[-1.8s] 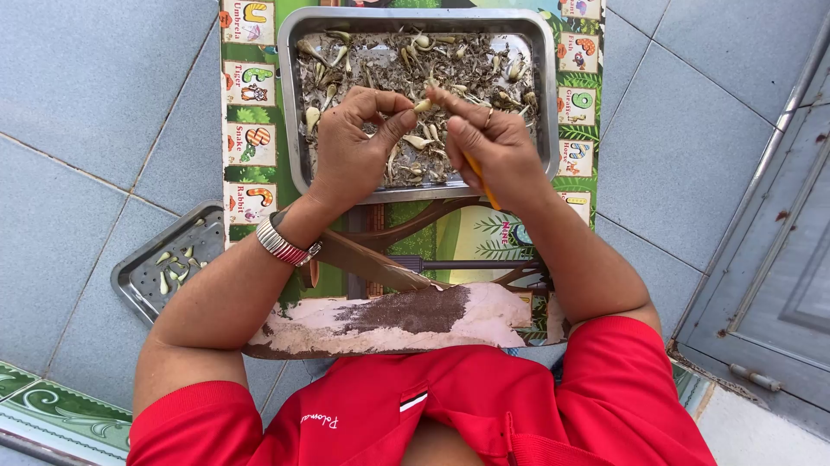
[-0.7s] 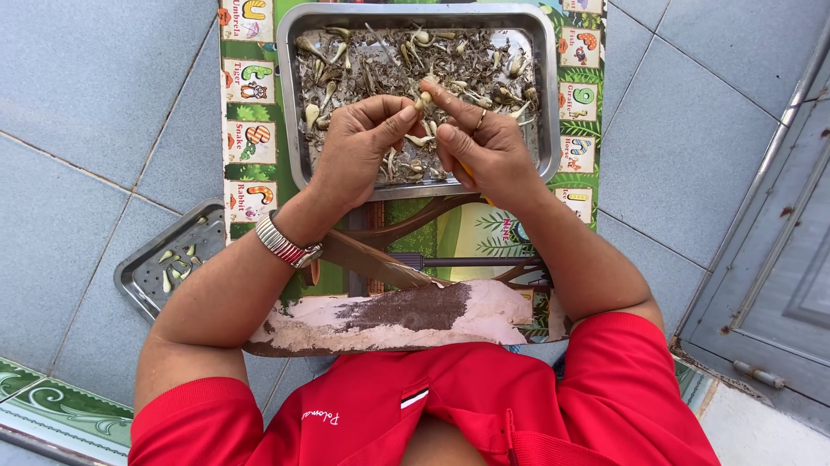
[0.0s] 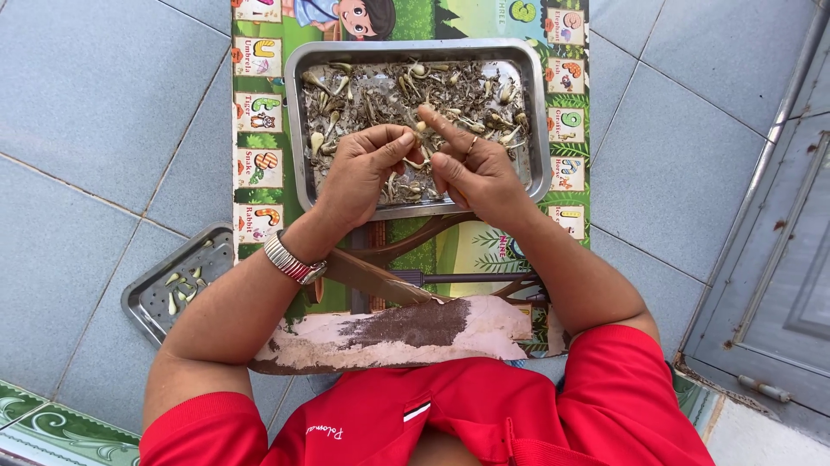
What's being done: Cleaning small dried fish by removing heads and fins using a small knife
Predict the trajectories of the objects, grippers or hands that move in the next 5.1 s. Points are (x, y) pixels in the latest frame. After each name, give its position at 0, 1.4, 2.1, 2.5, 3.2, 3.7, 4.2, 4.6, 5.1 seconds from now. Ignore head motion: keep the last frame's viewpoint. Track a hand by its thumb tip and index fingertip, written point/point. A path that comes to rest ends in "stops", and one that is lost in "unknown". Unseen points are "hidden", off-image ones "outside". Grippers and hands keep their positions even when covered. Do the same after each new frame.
small knife with orange handle: (445, 162) (459, 151) (457, 153) (458, 146) (461, 152) (471, 143) (467, 150) (469, 146) (462, 157)
small plump pale bulb: (419, 128) (417, 128) (415, 131) (399, 142) (422, 131) stops
left hand: (411, 136)/(418, 142) (410, 134)/(415, 145) (406, 134)/(413, 146) (399, 124)/(396, 142) (425, 150)/(424, 141) stops
right hand: (436, 158)/(425, 115) (457, 136)/(441, 102) (456, 141)/(438, 105) (458, 136)/(438, 104) (454, 133)/(439, 99) (468, 125)/(451, 91) (459, 135)/(451, 91) (463, 130)/(451, 93) (453, 143)/(444, 100)

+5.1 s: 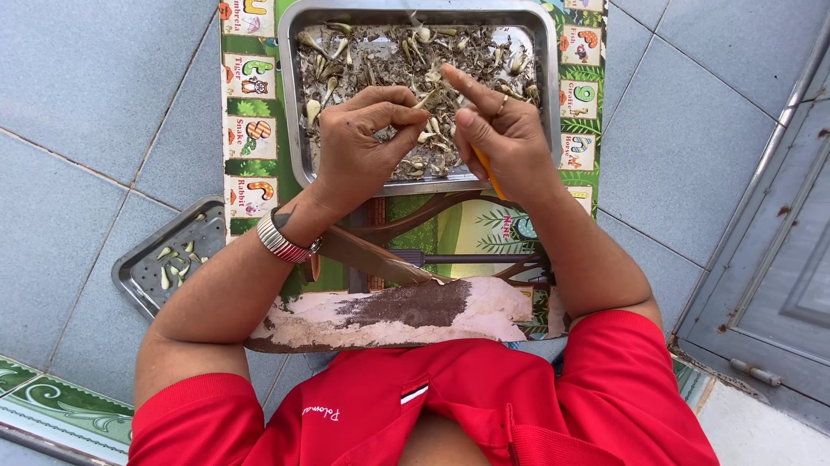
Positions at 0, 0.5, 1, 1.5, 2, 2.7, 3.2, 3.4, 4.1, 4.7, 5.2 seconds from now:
small knife with orange handle: (468, 132) (479, 108) (460, 125) (454, 140) (477, 110) (481, 107) (487, 102) (481, 102) (481, 101) (476, 102) (475, 105)
small plump pale bulb: (421, 102) (439, 131) (433, 124) (418, 114) (342, 49) (246, 208) (208, 272) (208, 272) hidden hidden hidden
left hand: (425, 117)/(425, 117) (442, 146)/(443, 143) (434, 136)/(437, 139) (411, 122)/(417, 123) (339, 53)/(332, 46) (190, 262)/(197, 248) (109, 172)/(111, 174) (174, 112)/(181, 122) (310, 29)/(293, 48) (364, 85)/(375, 84) (366, 81)/(369, 76)
right hand: (459, 116)/(450, 68) (470, 91)/(469, 53) (452, 110)/(442, 67) (441, 125)/(422, 88) (475, 92)/(466, 54) (478, 89)/(471, 48) (491, 78)/(470, 53) (486, 80)/(477, 47) (481, 75)/(458, 54) (478, 76)/(456, 56) (476, 78)/(453, 59)

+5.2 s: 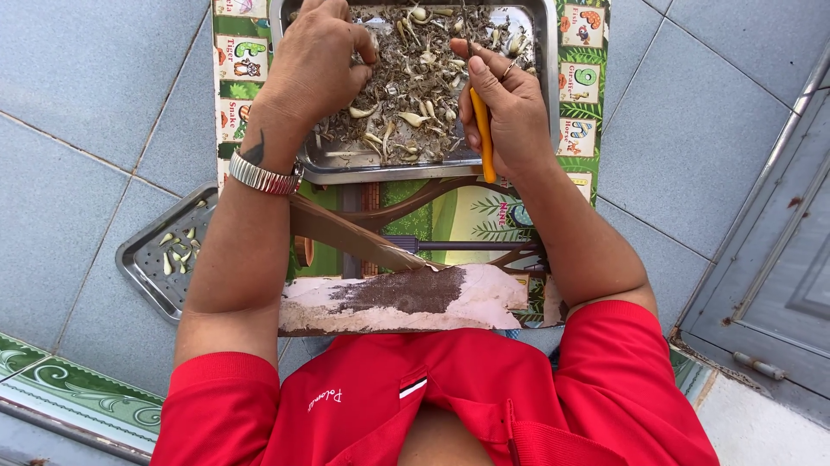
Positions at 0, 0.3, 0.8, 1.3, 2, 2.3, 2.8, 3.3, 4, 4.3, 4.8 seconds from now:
small knife with orange handle: (473, 91) (463, 100) (454, 110) (462, 102) (472, 96) (470, 101) (458, 109) (463, 108) (469, 96) (453, 116) (458, 110)
small slender pale bulb: hidden (397, 54) (420, 62) (425, 52) (424, 54) (425, 56) (425, 60) (428, 61) (426, 63) (430, 52) (433, 49)
left hand: (365, 66)/(368, 62) (404, 61)/(399, 58) (420, 87)/(424, 58) (425, 68)/(420, 58) (429, 69)/(418, 61) (428, 69)/(418, 63) (429, 73)/(423, 64) (427, 74)/(421, 68) (424, 73)/(418, 69) (426, 70)/(422, 61) (428, 68)/(425, 62)
right hand: (474, 63)/(452, 43) (461, 77)/(445, 37) (449, 89)/(436, 44) (463, 80)/(456, 28) (470, 74)/(461, 32) (464, 75)/(457, 29) (451, 88)/(444, 33) (456, 86)/(447, 38) (469, 70)/(448, 40) (444, 96)/(442, 32) (450, 89)/(448, 31)

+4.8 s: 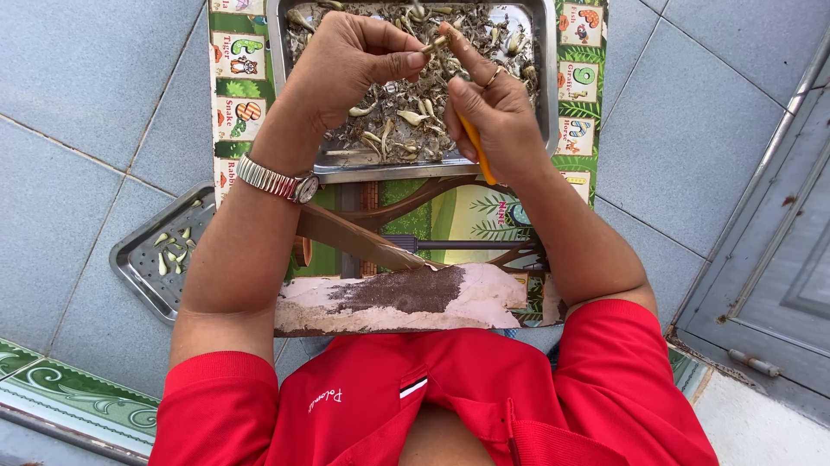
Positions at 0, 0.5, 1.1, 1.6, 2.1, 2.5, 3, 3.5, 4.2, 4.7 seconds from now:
small knife with orange handle: (458, 106) (460, 99) (464, 96) (462, 109) (497, 81) (452, 105) (462, 106) (454, 103) (450, 110) (469, 101)
small slender pale bulb: (433, 45) (432, 45) (433, 43) (431, 45) (434, 47) (422, 56) (419, 58) (428, 64) (423, 63) (421, 62)
left hand: (428, 64)/(425, 58) (428, 62)/(425, 60) (425, 56)/(422, 59) (426, 60)/(424, 61) (430, 64)/(426, 66) (417, 71)/(415, 63) (410, 73)/(416, 72) (422, 82)/(425, 82) (416, 79)/(418, 78) (414, 79)/(416, 80)
right hand: (450, 85)/(448, 27) (458, 81)/(450, 27) (464, 78)/(458, 25) (453, 84)/(450, 29) (501, 49)/(498, 11) (455, 88)/(445, 39) (457, 86)/(454, 29) (454, 88)/(444, 46) (449, 89)/(436, 41) (465, 77)/(454, 37)

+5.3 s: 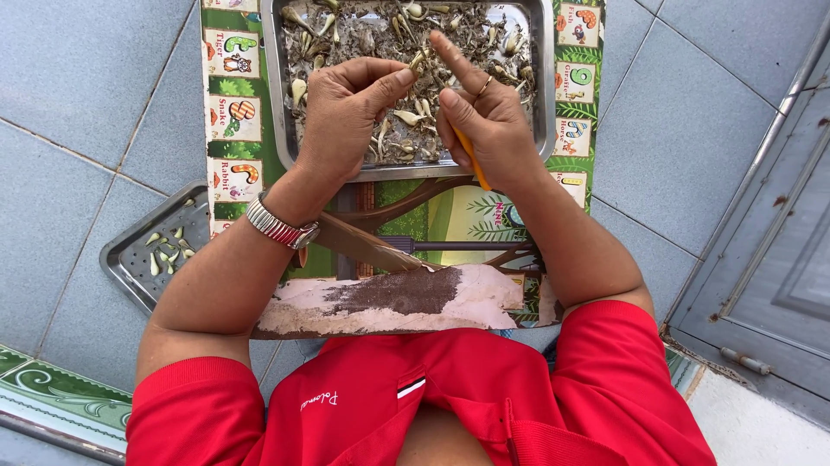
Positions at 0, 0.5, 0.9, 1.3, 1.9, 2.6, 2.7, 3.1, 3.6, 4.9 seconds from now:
small knife with orange handle: (449, 114) (466, 98) (466, 100) (450, 105) (462, 113) (468, 106) (471, 100) (470, 100) (454, 114) (450, 116)
left hand: (413, 75)/(412, 77) (407, 74)/(411, 77) (409, 77)/(413, 79) (410, 77)/(412, 80) (401, 72)/(407, 79) (415, 71)/(411, 76) (409, 70)/(408, 72) (408, 67)/(407, 57) (412, 75)/(415, 55) (398, 67)/(408, 58)
right hand: (442, 95)/(436, 35) (464, 76)/(447, 40) (464, 80)/(455, 35) (444, 94)/(442, 49) (456, 87)/(451, 39) (462, 80)/(448, 39) (468, 76)/(454, 34) (467, 77)/(453, 33) (439, 100)/(446, 30) (442, 95)/(438, 38)

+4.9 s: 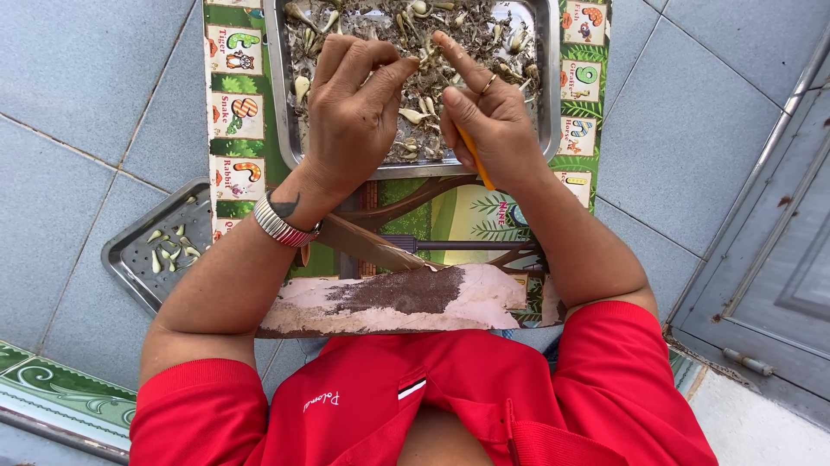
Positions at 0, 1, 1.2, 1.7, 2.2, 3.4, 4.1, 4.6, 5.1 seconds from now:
small knife with orange handle: (454, 114) (446, 116) (459, 106) (463, 107) (455, 112) (448, 91) (446, 82) (444, 83) (459, 100)
right hand: (446, 93)/(442, 35) (440, 94)/(437, 36) (455, 78)/(448, 30) (455, 78)/(455, 16) (445, 84)/(438, 39) (440, 92)/(439, 36) (440, 86)/(432, 45) (437, 92)/(432, 41) (455, 75)/(429, 52)

